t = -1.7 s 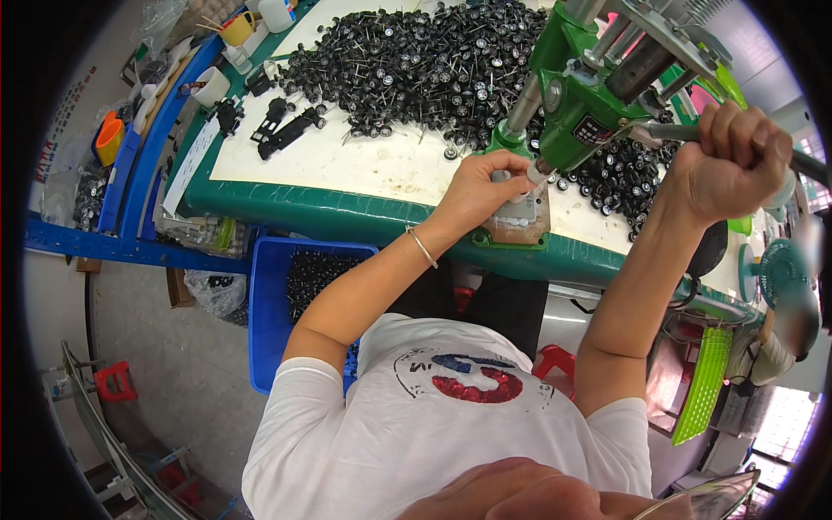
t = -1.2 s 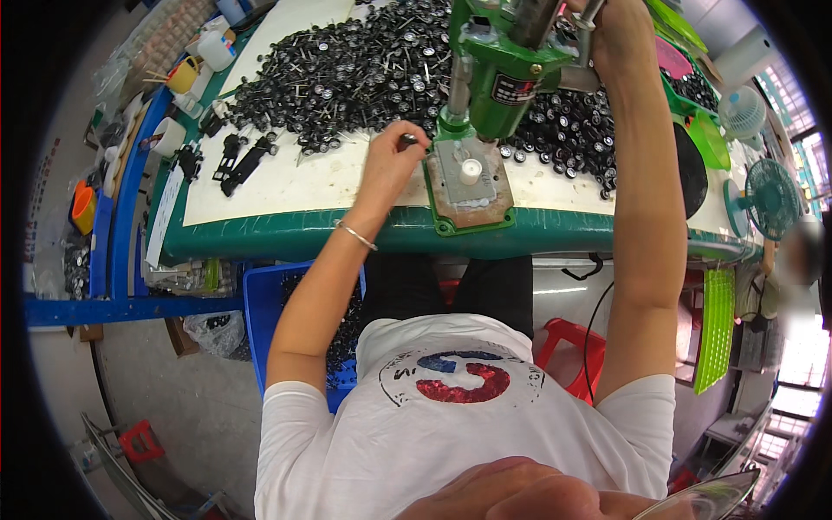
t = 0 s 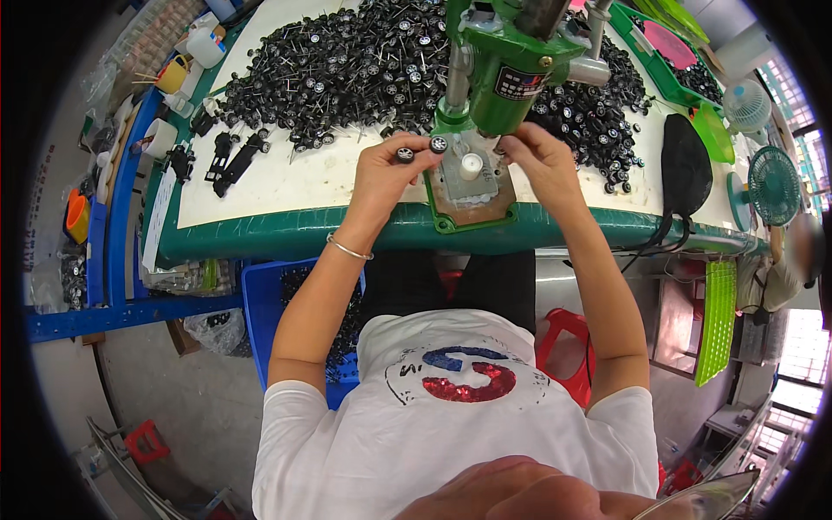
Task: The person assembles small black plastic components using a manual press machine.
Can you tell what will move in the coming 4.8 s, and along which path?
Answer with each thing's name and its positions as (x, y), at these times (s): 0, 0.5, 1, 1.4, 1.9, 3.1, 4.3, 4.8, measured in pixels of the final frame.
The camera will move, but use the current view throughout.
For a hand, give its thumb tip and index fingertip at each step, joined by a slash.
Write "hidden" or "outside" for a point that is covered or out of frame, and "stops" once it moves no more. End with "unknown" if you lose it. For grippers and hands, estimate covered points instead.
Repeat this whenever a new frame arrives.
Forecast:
metal press lever: (599, 19) (599, 19) (600, 15) (600, 35) (620, 52) (599, 17) stops
black toy wheel with axle: (404, 155) (437, 156) (442, 149) (438, 155) (439, 155) (399, 117) (367, 108) (421, 152)
black toy wheel with axle: (438, 144) (472, 150) (476, 149) (471, 153) (474, 154) hidden (380, 106) (442, 148)
black toy wheel with axle: hidden hidden hidden hidden hidden hidden (403, 121) (476, 150)
small black toy wheel: (501, 151) (476, 164) (473, 166) (468, 168) (470, 168) hidden hidden hidden
left hand: (437, 156)/(436, 150) (468, 160)/(468, 151) (480, 153)/(481, 145) (476, 159)/(476, 149) (473, 161)/(472, 153) (416, 122)/(403, 114) (407, 107)/(402, 104) (468, 162)/(468, 154)
right hand: (506, 140)/(503, 129) (498, 143)/(486, 140) outside unknown

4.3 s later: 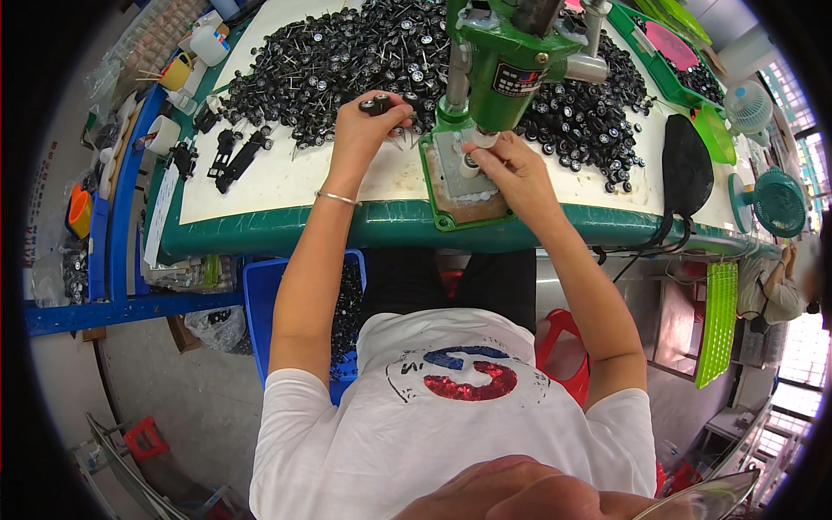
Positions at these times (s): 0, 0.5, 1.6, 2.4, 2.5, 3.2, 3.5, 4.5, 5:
metal press lever: (594, 22) (594, 22) (613, 45) (597, 13) (610, 11) (596, 17) stops
black toy wheel with axle: (369, 107) (422, 150) (440, 154) (442, 152) (424, 141) (376, 124) (368, 127) (348, 120) (371, 131)
black toy wheel with axle: (382, 104) (443, 146) (459, 146) (460, 142) (438, 129) (387, 122) hidden hidden hidden
black toy wheel with axle: (406, 120) (477, 148) (480, 150) (478, 144) (452, 122) hidden hidden hidden hidden
small black toy wheel: hidden hidden hidden hidden hidden (509, 142) (508, 133) (472, 161) (472, 161)
left hand: (409, 105)/(405, 102) (470, 160)/(469, 152) (478, 162)/(475, 149) (477, 156)/(479, 137) (467, 142)/(468, 124) (395, 139)/(379, 121) (391, 138)/(374, 127) (375, 111)/(369, 111) (407, 134)/(400, 147)
right hand: (479, 158)/(473, 148) (527, 128)/(513, 115) unknown

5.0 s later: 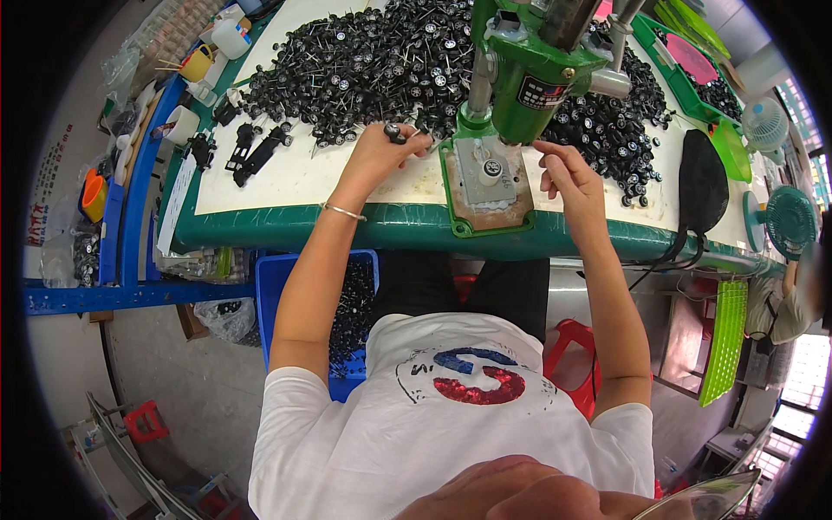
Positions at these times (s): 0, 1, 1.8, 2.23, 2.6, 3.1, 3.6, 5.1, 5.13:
metal press lever: (621, 29) (621, 29) (621, 29) (621, 29) (611, 34) (630, 59) (660, 88) (624, 29) (624, 29)
black toy wheel with axle: (393, 133) (366, 181) (370, 193) (431, 155) (445, 144) (447, 146) (444, 152) (378, 121) (380, 121)
black toy wheel with axle: hidden (373, 189) (416, 172) (446, 161) (460, 150) (460, 153) (459, 157) (389, 125) (391, 125)
black toy wheel with axle: hidden (396, 178) (399, 194) (474, 145) (479, 133) (481, 138) (479, 143) hidden hidden
black toy wheel with axle: hidden hidden (405, 194) (492, 155) (494, 153) (495, 161) (495, 162) hidden hidden
left hand: (428, 138)/(420, 150) (394, 188)/(400, 178) (387, 199)/(391, 190) (489, 169)/(486, 165) (501, 161)/(495, 154) (494, 169)/(492, 153) (494, 169)/(491, 162) (410, 134)/(400, 140) (411, 136)/(401, 140)

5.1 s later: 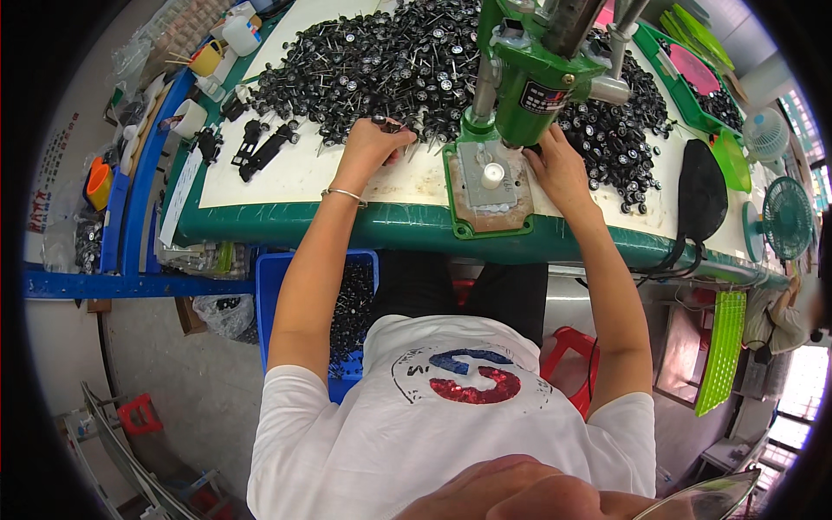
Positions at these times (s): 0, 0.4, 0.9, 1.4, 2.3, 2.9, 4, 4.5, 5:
metal press lever: (623, 35) (623, 35) (623, 35) (623, 35) (622, 53) (633, 72) (635, 35) (621, 37) (621, 37)
black toy wheel with axle: (382, 123) (374, 126) (380, 145) (432, 150) (439, 144) (437, 146) (320, 206) hidden hidden
black toy wheel with axle: (393, 127) (385, 130) (402, 147) (459, 155) (462, 152) (460, 154) (333, 210) hidden hidden
black toy wheel with axle: hidden hidden (423, 138) (480, 154) (483, 151) (482, 153) (344, 197) hidden hidden
black toy wheel with axle: hidden hidden (439, 134) (497, 155) (497, 162) (496, 165) (351, 210) hidden hidden
small black toy wheel: hidden (538, 145) (491, 171) (493, 174) (491, 177) (492, 178) hidden hidden hidden
left hand: (412, 139)/(402, 143) (402, 145)/(401, 141) (437, 148)/(439, 146) (493, 168)/(490, 159) (496, 169)/(497, 158) (494, 171)/(493, 158) (359, 227)/(358, 225) (347, 205)/(343, 198) (409, 146)/(406, 147)
right hand: (529, 153)/(530, 140) (538, 147)/(539, 136) (497, 183)/(499, 169) (532, 156)/(535, 130) unknown

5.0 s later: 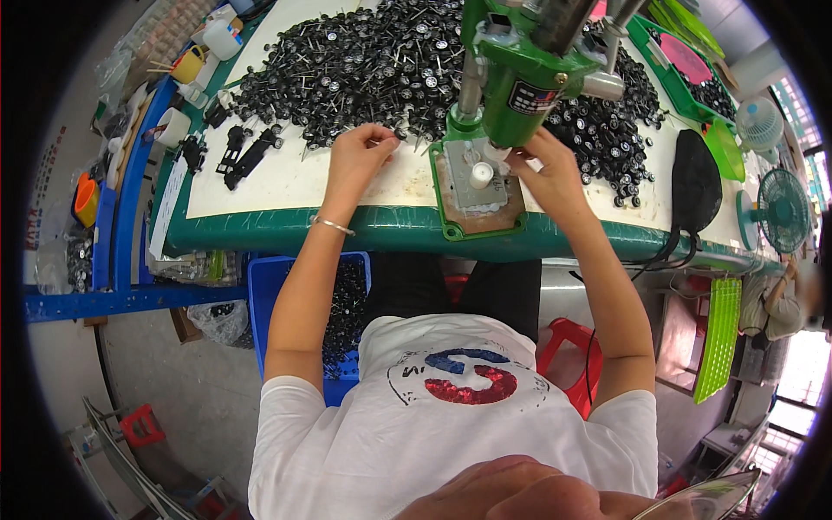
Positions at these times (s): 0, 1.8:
metal press lever: (616, 29) (634, 69)
black toy wheel with axle: (399, 134) (488, 162)
small black toy wheel: (512, 155) (482, 177)
left hand: (398, 144)/(395, 145) (486, 169)/(487, 162)

